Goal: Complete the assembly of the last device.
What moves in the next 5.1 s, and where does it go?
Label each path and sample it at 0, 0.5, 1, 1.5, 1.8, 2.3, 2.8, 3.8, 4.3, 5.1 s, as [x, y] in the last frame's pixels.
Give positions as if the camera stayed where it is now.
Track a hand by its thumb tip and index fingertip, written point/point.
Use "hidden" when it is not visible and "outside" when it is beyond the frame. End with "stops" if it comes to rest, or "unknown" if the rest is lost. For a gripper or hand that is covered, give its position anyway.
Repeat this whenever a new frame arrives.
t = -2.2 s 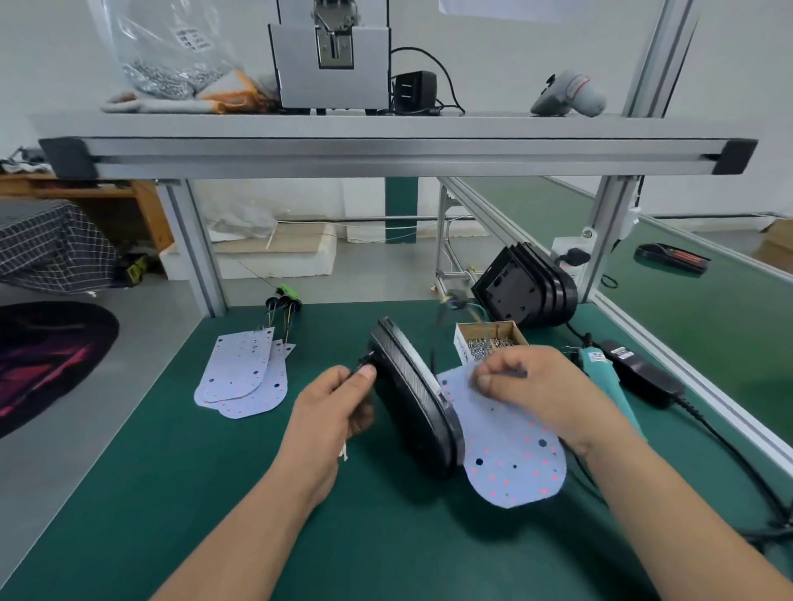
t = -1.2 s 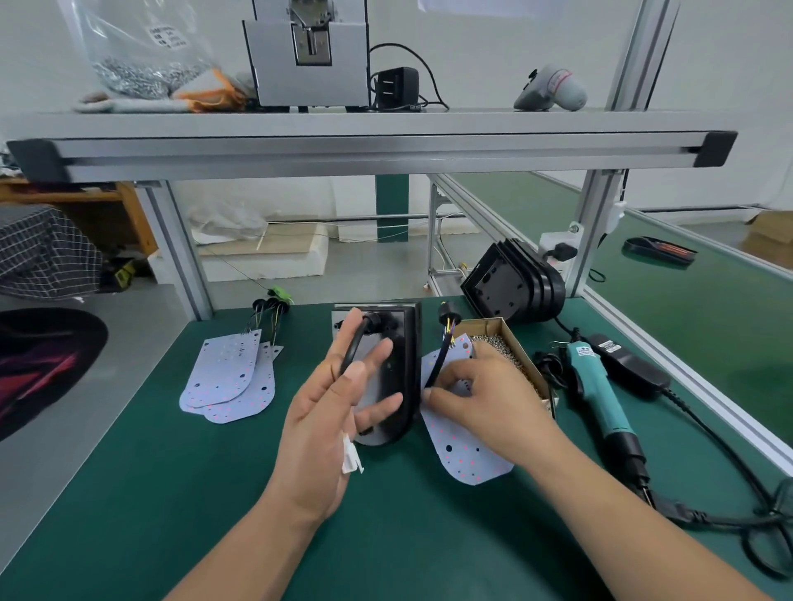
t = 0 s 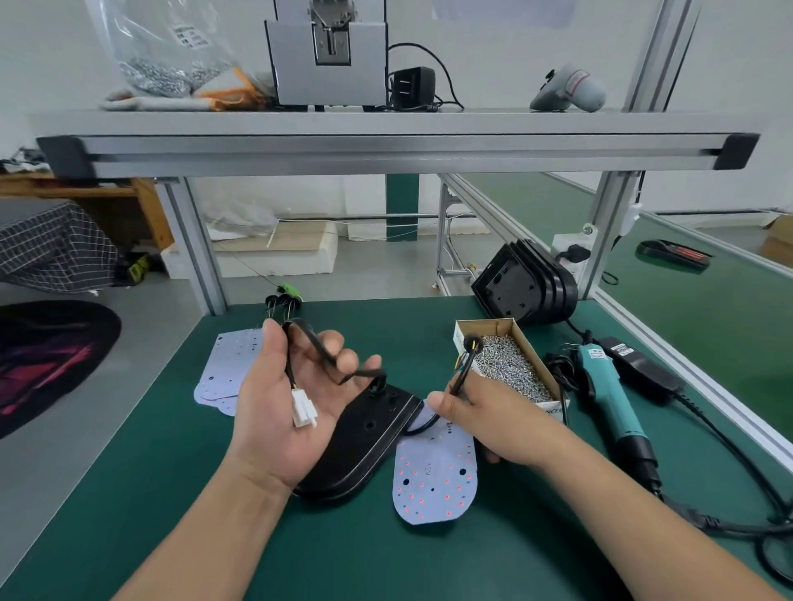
black plastic lamp housing: [357, 441] [344, 446] [358, 426] [385, 416] [389, 405] [415, 381] [427, 356] [420, 413] [405, 413] [407, 423]
white LED circuit board: [435, 463] [431, 458] [436, 444] [389, 491] [401, 487] [401, 487] [463, 457] [473, 464] [477, 479] [484, 481]
black cable with white connector: [315, 341] [337, 391] [324, 358] [314, 338] [328, 338] [251, 326] [378, 393] [346, 388] [354, 393] [348, 395]
left hand: [279, 316]/[312, 343] [327, 404]/[320, 414] [343, 350]/[332, 373] [329, 339]/[339, 355] [368, 360]/[368, 342] [225, 310]/[244, 344] [403, 403]/[391, 369] [397, 383]/[398, 377] [406, 398]/[408, 386] [385, 403]/[411, 387]
right hand: [428, 394]/[443, 406] [434, 398]/[452, 407] [439, 391]/[442, 382] [425, 418]/[437, 444] [403, 408]/[423, 414] [441, 382]/[456, 389] [438, 388]/[439, 373] [422, 366]/[427, 331] [394, 362]/[400, 337] [391, 363]/[397, 337]

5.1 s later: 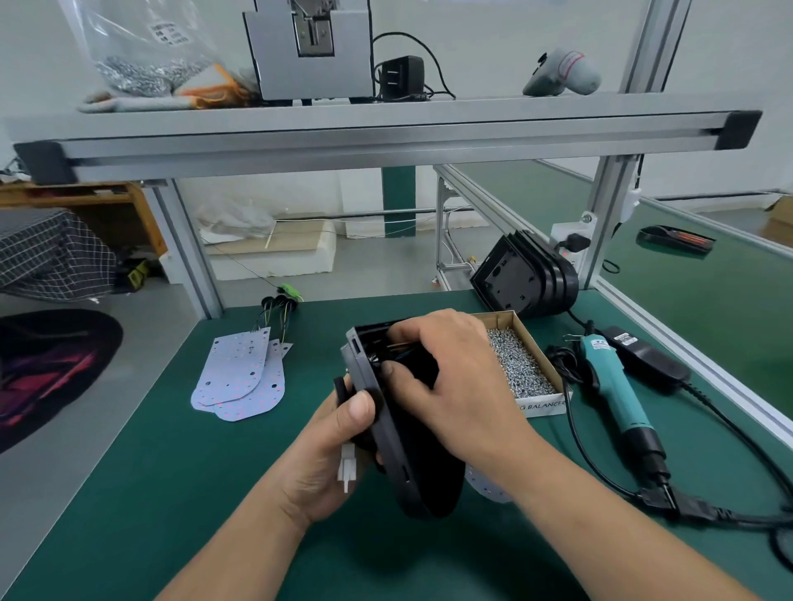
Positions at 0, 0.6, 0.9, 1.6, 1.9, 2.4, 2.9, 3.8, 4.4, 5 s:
black plastic lamp housing: [405, 424] [401, 422] [397, 419] [391, 418] [396, 419] [395, 410] [399, 414] [395, 395] [393, 405] [386, 394]
white LED circuit board: [484, 483] [478, 480] [477, 469] [485, 470] [484, 474] [485, 476] [492, 469] [489, 463] [480, 464] [470, 456]
black cable with white connector: [343, 397] [336, 395] [331, 392] [325, 389] [331, 395] [332, 404] [334, 434] [331, 450] [321, 501] [337, 544]
left hand: [380, 405]/[408, 386] [376, 389]/[410, 371] [378, 389]/[408, 367] [363, 393]/[404, 377] [385, 391]/[418, 370] [387, 391]/[399, 354] [392, 402]/[388, 341] [392, 443]/[379, 316] [385, 414]/[381, 336] [392, 386]/[366, 316]
right hand: [387, 362]/[393, 335] [381, 370]/[383, 336] [390, 363]/[391, 344] [387, 355]/[384, 336] [373, 353]/[385, 346] [364, 356]/[373, 344] [375, 362]/[383, 356] [377, 364]/[365, 346] [371, 366]/[375, 349] [376, 352]/[372, 338]

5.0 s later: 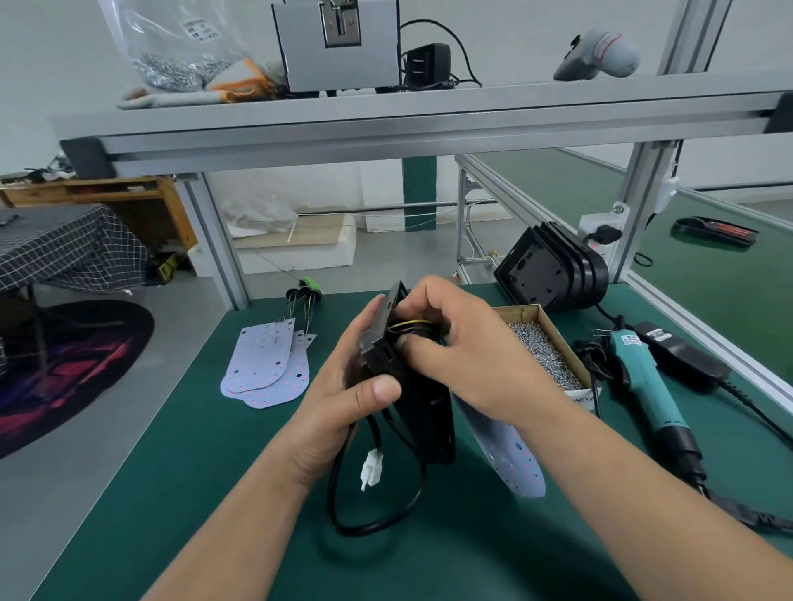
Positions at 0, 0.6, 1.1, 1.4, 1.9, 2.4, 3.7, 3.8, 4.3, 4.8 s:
black plastic lamp housing: [411, 384] [419, 399] [421, 385] [418, 385] [420, 385] [416, 384] [404, 395] [414, 400] [397, 384] [415, 380]
white LED circuit board: [501, 446] [518, 472] [514, 464] [504, 439] [501, 430] [498, 436] [515, 382] [490, 373] [426, 377] [441, 382]
black cable with white connector: [363, 529] [382, 550] [428, 511] [429, 517] [426, 524] [426, 530] [426, 540] [432, 542] [426, 540] [470, 537]
left hand: [418, 376]/[391, 307] [407, 365]/[398, 329] [420, 383]/[404, 301] [418, 382]/[398, 302] [424, 390]/[404, 309] [424, 398]/[405, 310] [384, 354]/[399, 337] [382, 349]/[404, 335] [353, 328]/[397, 325] [370, 335]/[391, 330]
right hand: [401, 342]/[398, 328] [402, 347]/[396, 333] [397, 338]/[402, 340] [404, 346]/[402, 350] [411, 353]/[410, 354] [417, 368]/[393, 366] [523, 345]/[503, 354] [508, 342]/[489, 345] [449, 354]/[444, 347] [451, 356]/[443, 348]

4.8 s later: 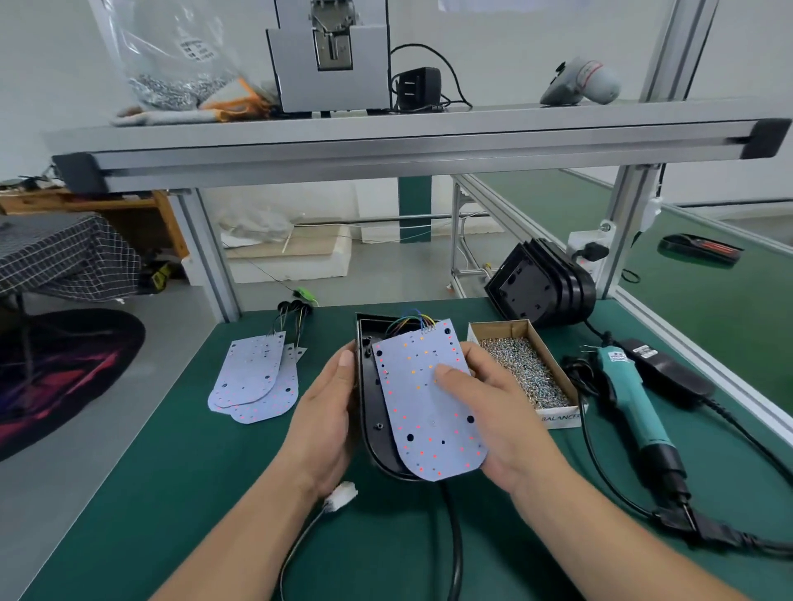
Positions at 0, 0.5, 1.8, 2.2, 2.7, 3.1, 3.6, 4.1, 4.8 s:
black plastic lamp housing: [403, 397] [408, 410] [424, 427] [419, 428] [428, 413] [429, 407] [429, 403] [435, 411] [397, 396]
white LED circuit board: [429, 399] [429, 402] [441, 436] [432, 434] [437, 421] [440, 407] [433, 418] [438, 426] [414, 415]
black cable with white connector: [456, 558] [467, 594] outside outside outside outside outside outside outside
left hand: [358, 351]/[380, 346] [364, 394]/[369, 384] [395, 395]/[374, 386] [371, 403]/[400, 384] [402, 389]/[390, 346] [408, 387]/[383, 341] [409, 391]/[380, 340] [407, 386]/[418, 365] [397, 380]/[384, 358]
right hand: [438, 373]/[430, 365] [440, 373]/[429, 362] [464, 380]/[446, 381] [455, 389]/[444, 382] [462, 377]/[455, 375] [473, 378]/[473, 382] [470, 387]/[470, 392] [450, 412]/[425, 373] [456, 367]/[448, 367]

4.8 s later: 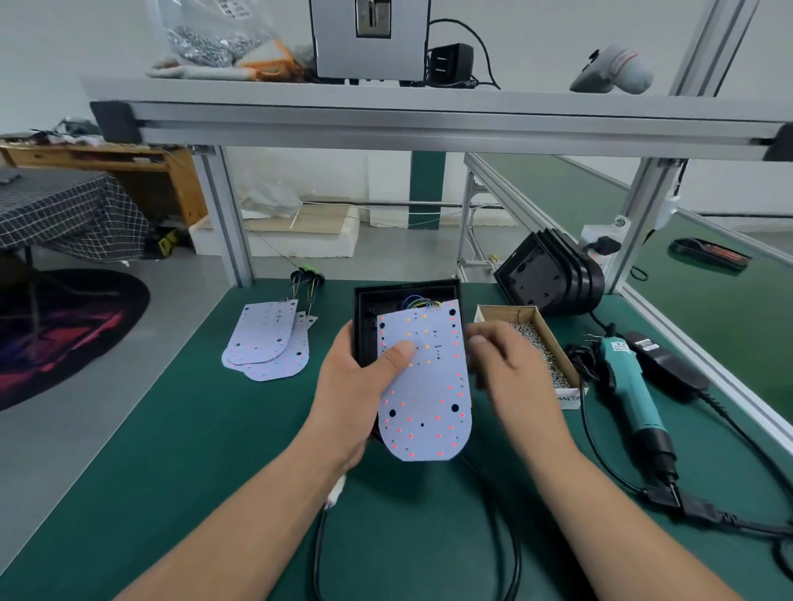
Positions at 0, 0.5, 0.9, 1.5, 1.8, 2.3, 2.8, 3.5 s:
black plastic lamp housing: [409, 362] [400, 361] [401, 363] [414, 372] [432, 381] [432, 390] [431, 398] [376, 352]
white LED circuit board: [424, 380] [411, 377] [416, 373] [414, 374] [430, 384] [428, 392] [429, 401] [371, 358]
black cable with white connector: [513, 564] [503, 556] [501, 559] [499, 552] [514, 554] [519, 556] [522, 557] [509, 521]
left hand: [411, 346]/[399, 326] [396, 342]/[375, 317] [395, 331]/[376, 316] [393, 341]/[383, 316] [411, 352]/[402, 322] [415, 358]/[410, 331] [420, 357]/[410, 336] [362, 314]/[391, 327]
right hand: [467, 340]/[459, 339] [446, 372]/[457, 372] [454, 374]/[453, 379] [446, 387]/[456, 384] [478, 332]/[475, 315] [472, 340]/[472, 337] [464, 343]/[464, 341] [428, 409]/[430, 394]

